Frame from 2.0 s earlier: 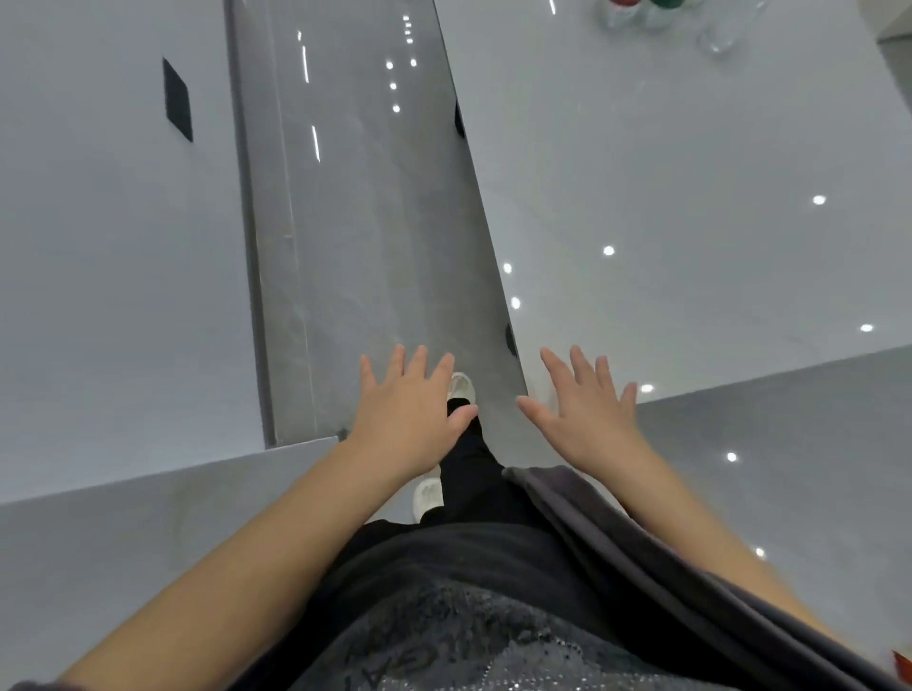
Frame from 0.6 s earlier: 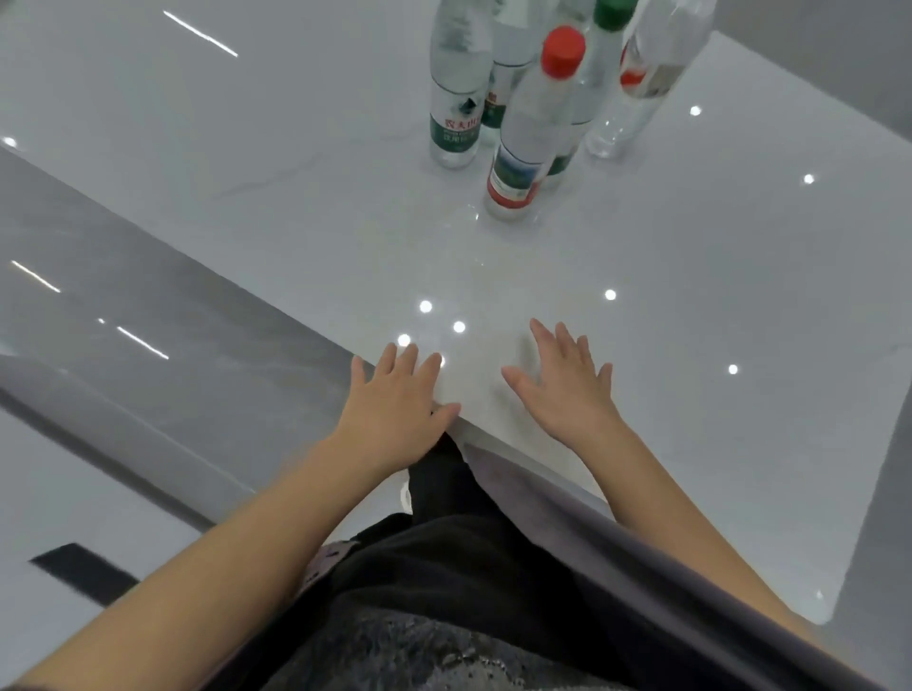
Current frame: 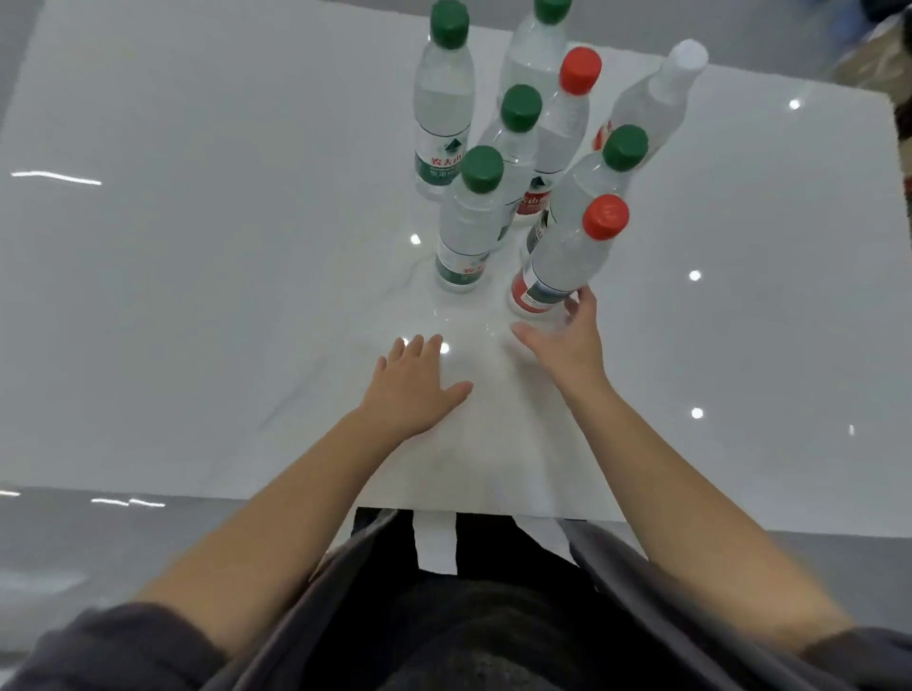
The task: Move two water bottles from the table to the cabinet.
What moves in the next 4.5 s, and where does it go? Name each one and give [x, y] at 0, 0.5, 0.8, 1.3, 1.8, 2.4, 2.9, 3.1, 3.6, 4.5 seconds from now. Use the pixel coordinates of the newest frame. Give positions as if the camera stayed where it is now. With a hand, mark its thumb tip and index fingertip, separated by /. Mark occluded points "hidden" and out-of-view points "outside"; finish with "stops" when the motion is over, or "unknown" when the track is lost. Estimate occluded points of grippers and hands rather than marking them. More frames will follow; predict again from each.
red-capped water bottle with landscape label: [564, 261] [572, 309] [577, 355] [573, 361] [629, 474] outside outside hidden hidden hidden
green-capped water bottle: [469, 224] [469, 224] [474, 224] [463, 300] [539, 384] outside outside hidden hidden hidden
left hand: [468, 378]/[440, 344] [462, 290]/[428, 221] [483, 280]/[461, 232] [470, 351]/[460, 301] [523, 439]/[525, 384] outside outside unknown
right hand: [509, 322]/[569, 277] [516, 307]/[557, 302] [523, 348]/[546, 354] [514, 362]/[558, 354] [566, 465]/[606, 460] outside outside unknown

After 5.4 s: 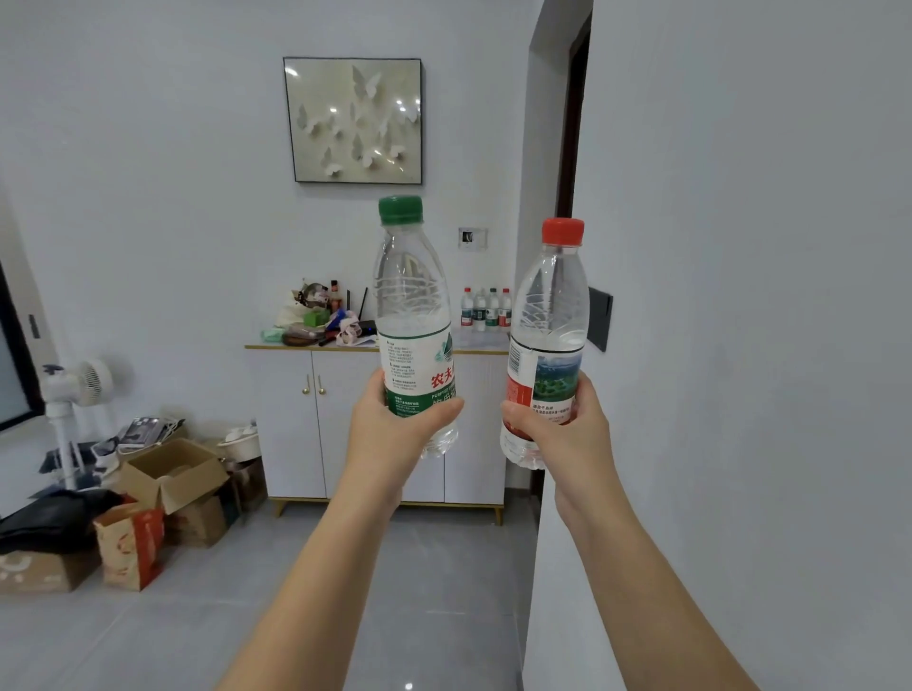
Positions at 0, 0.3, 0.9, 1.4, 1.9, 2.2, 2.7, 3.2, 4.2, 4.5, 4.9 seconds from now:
red-capped water bottle with landscape label: [546, 346] [522, 332] [480, 293] [481, 296] [482, 284] [477, 281] [476, 279] [492, 287] [501, 311] stops
green-capped water bottle: [415, 326] [424, 313] [422, 286] [429, 283] [439, 280] [442, 277] [446, 273] [466, 280] [483, 309] stops
left hand: [462, 402]/[429, 361] [460, 376]/[433, 344] [443, 332]/[428, 310] [447, 319]/[433, 302] [452, 311]/[440, 298] [455, 306]/[445, 294] [458, 300]/[450, 290] [476, 304]/[469, 296] [490, 334]/[482, 326] stops
right hand: [503, 407]/[538, 361] [488, 378]/[520, 344] [463, 328]/[487, 305] [466, 324]/[485, 306] [470, 308]/[487, 293] [467, 304]/[481, 289] [470, 299]/[482, 287] [484, 306]/[497, 297] [494, 334]/[504, 325] stops

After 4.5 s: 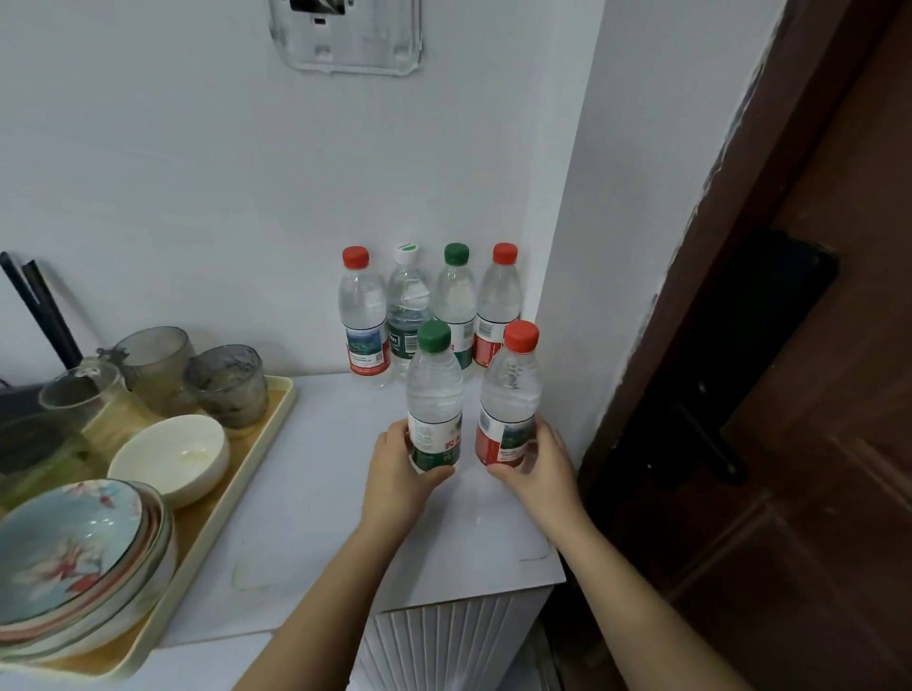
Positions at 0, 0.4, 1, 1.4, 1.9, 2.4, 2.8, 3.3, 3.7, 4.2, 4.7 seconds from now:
red-capped water bottle with landscape label: [509, 398] [504, 372] [507, 334] [506, 333] [509, 336] [509, 336] hidden hidden hidden hidden hidden
green-capped water bottle: [435, 398] [448, 367] [461, 334] [461, 333] [460, 336] [460, 336] hidden hidden hidden hidden hidden
left hand: [452, 467]/[421, 426] [464, 434]/[436, 401] [475, 400]/[448, 371] [472, 398]/[449, 367] [456, 424]/[407, 387] [383, 668]/[302, 645] outside unknown
right hand: [485, 471]/[515, 417] [486, 435]/[513, 407] [492, 395]/[520, 379] [490, 394]/[518, 379] [499, 449]/[535, 405] [397, 629]/[384, 542] outside outside unknown

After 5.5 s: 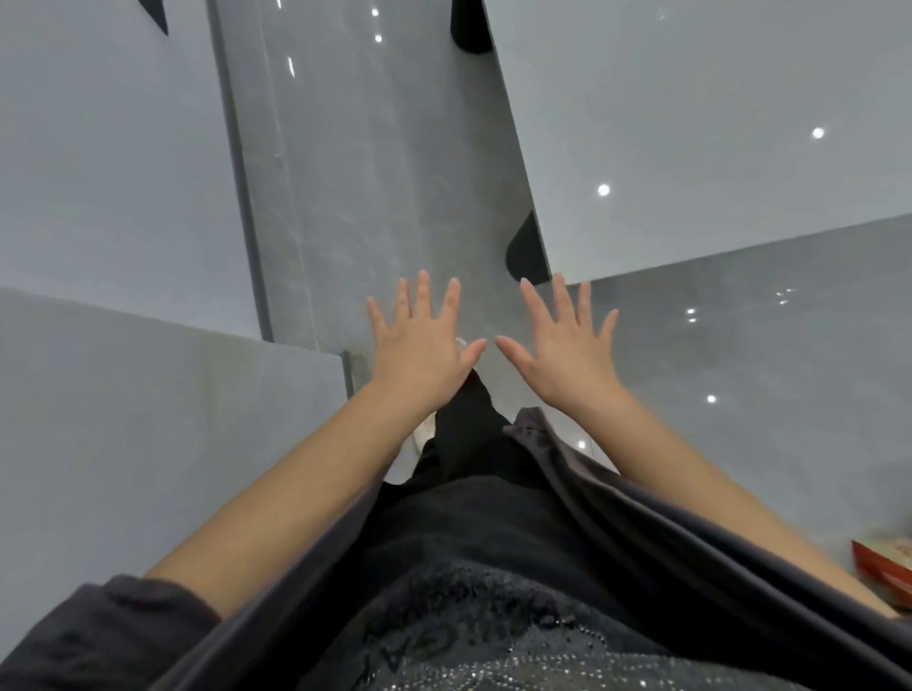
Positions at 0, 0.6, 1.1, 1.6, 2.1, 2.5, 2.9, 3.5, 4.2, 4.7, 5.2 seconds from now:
green-capped water bottle: hidden hidden outside outside outside outside outside outside [357, 20] outside hidden
left hand: [483, 333]/[450, 272] [461, 101]/[438, 56] outside outside outside outside outside outside outside outside unknown
right hand: [499, 332]/[529, 276] [484, 100]/[517, 61] [506, 1]/outside outside outside outside outside outside outside outside unknown

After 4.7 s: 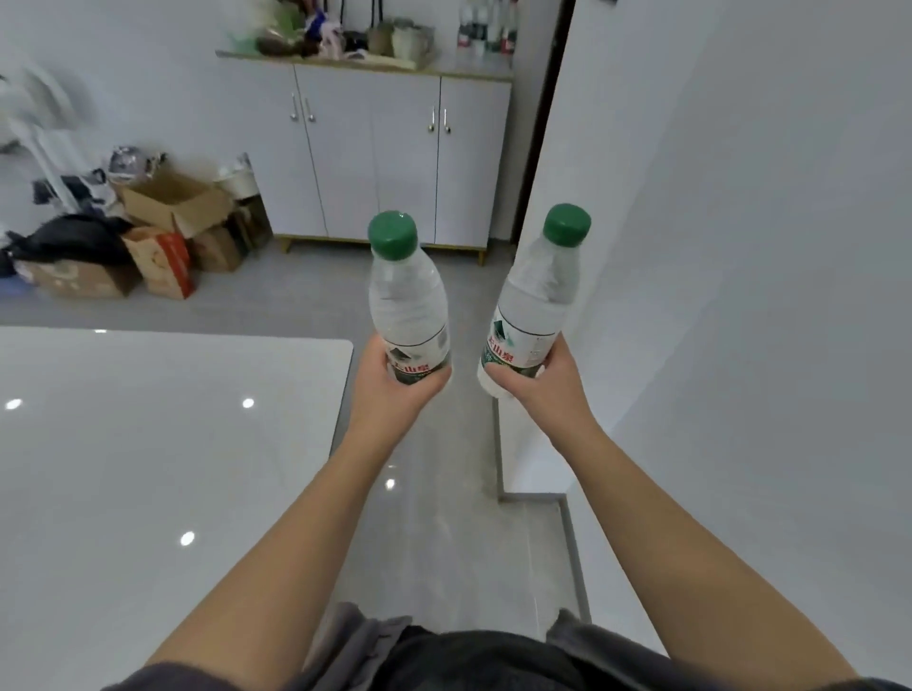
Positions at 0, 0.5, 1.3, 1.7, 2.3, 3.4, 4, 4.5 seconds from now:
green-capped water bottle: [409, 302] outside outside outside outside outside outside outside
green-capped water bottle: [532, 302] [561, 3] outside outside outside outside outside outside
left hand: [451, 370]/[424, 336] [448, 118]/[417, 60] [430, 32]/outside [437, 16]/outside outside outside [464, 1]/outside [473, 13]/[466, 2]
right hand: [485, 370]/[515, 328] [494, 115]/[528, 63] [466, 52]/[501, 15] [472, 24]/outside outside [459, 1]/outside [479, 11]/outside [480, 17]/[493, 6]

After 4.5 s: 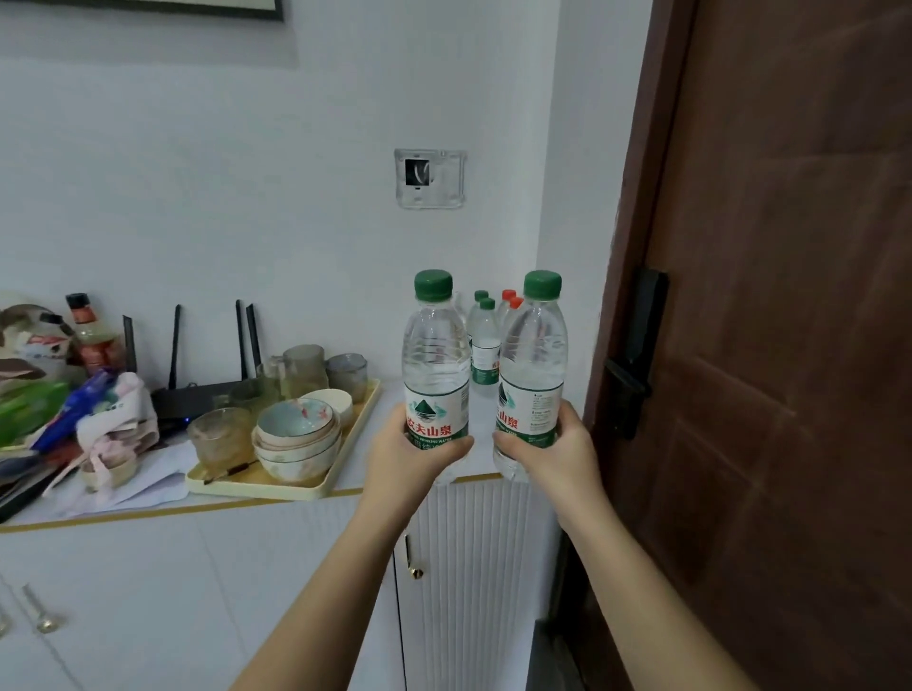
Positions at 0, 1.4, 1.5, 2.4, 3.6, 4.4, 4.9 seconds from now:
green-capped water bottle: [436, 373] [436, 365] [435, 366] [430, 339] [430, 339] [433, 338] hidden
green-capped water bottle: [530, 376] [475, 374] [475, 374] [458, 343] [456, 344] [456, 344] hidden
left hand: [471, 445]/[445, 410] [455, 418]/[435, 400] [454, 417]/[429, 398] [441, 381]/[422, 369] [447, 380]/[427, 356] [430, 513]/[372, 511] outside
right hand: [491, 439]/[524, 403] [459, 417]/[482, 392] [461, 419]/[484, 395] [459, 382]/[470, 383] [479, 379]/[532, 361] [424, 504]/[402, 469] outside

